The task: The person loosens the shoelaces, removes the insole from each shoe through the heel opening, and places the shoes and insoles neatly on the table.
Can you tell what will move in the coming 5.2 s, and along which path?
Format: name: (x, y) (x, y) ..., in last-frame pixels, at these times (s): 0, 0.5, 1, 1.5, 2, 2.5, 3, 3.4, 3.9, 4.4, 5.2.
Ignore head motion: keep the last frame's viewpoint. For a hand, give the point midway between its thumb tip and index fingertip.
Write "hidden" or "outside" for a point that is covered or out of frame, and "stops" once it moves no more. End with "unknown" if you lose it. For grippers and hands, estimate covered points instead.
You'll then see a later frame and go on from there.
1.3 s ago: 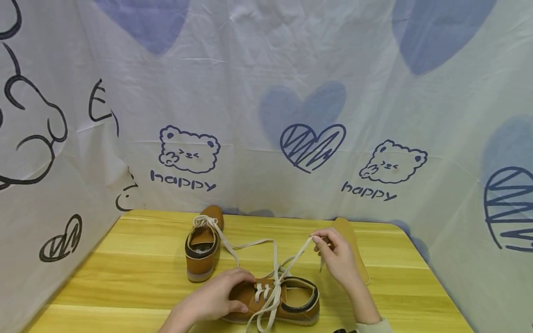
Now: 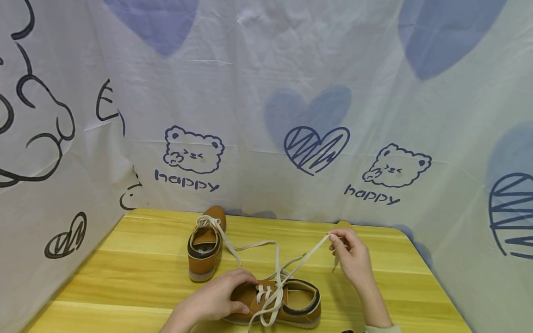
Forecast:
cream shoelace: (299, 265) (302, 265) (306, 265) (312, 264) (317, 263) (322, 263) (328, 263) (333, 262) (340, 264) (344, 266) (332, 280)
right hand: (325, 231) (333, 229) (340, 228) (349, 228) (358, 228) (370, 229) (381, 229) (390, 230) (403, 233) (410, 236) (395, 231)

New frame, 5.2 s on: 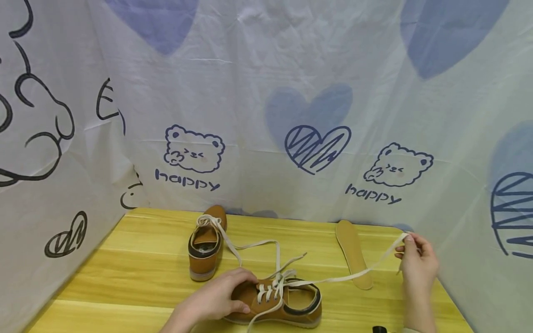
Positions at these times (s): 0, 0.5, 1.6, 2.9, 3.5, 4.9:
cream shoelace: (333, 279) (320, 282) (283, 280) (273, 282) (274, 285) (270, 287)
right hand: (397, 231) (341, 229) (291, 253) (271, 266) (275, 276) (272, 282)

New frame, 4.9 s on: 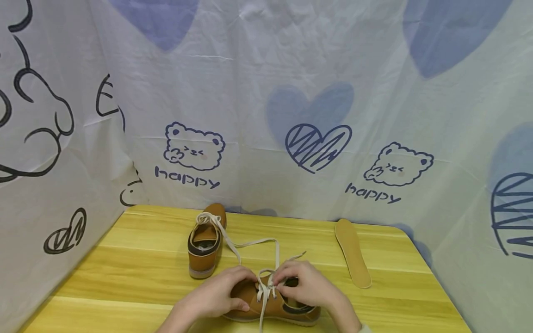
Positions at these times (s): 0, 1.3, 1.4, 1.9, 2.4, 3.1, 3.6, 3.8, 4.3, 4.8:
right hand: (271, 281) (273, 276) (274, 275) (279, 271) (277, 273) (274, 281) (278, 271) (281, 266) (277, 265) (276, 272)

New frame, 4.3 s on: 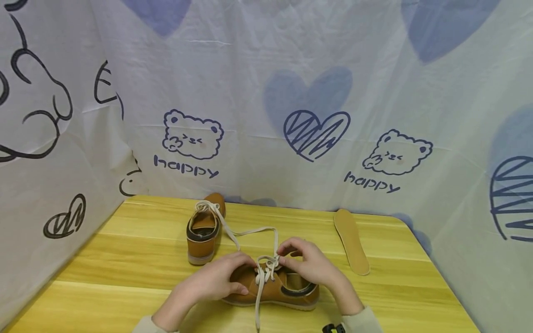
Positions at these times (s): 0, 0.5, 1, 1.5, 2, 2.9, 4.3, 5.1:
right hand: (275, 252) (274, 258) (279, 250) (281, 249) (277, 259) (286, 250) (281, 258) (297, 250)

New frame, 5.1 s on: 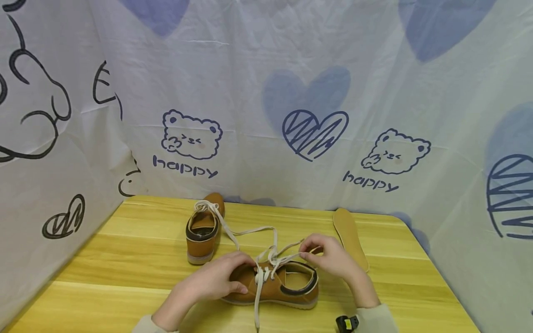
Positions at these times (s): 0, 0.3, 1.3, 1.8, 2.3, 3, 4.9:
right hand: (296, 249) (292, 246) (285, 255) (301, 248) (301, 249) (283, 254) (294, 249)

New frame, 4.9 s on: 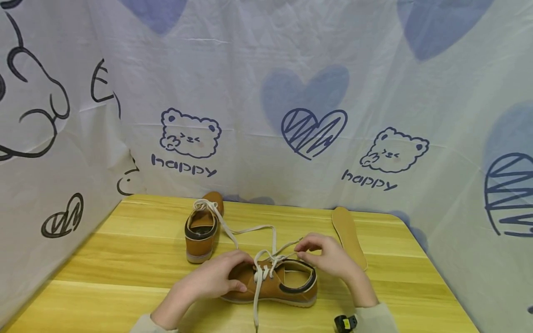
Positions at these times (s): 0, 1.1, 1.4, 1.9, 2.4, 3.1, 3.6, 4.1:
right hand: (292, 248) (280, 257) (288, 253) (301, 253) (290, 249) (282, 255) (298, 249) (297, 248)

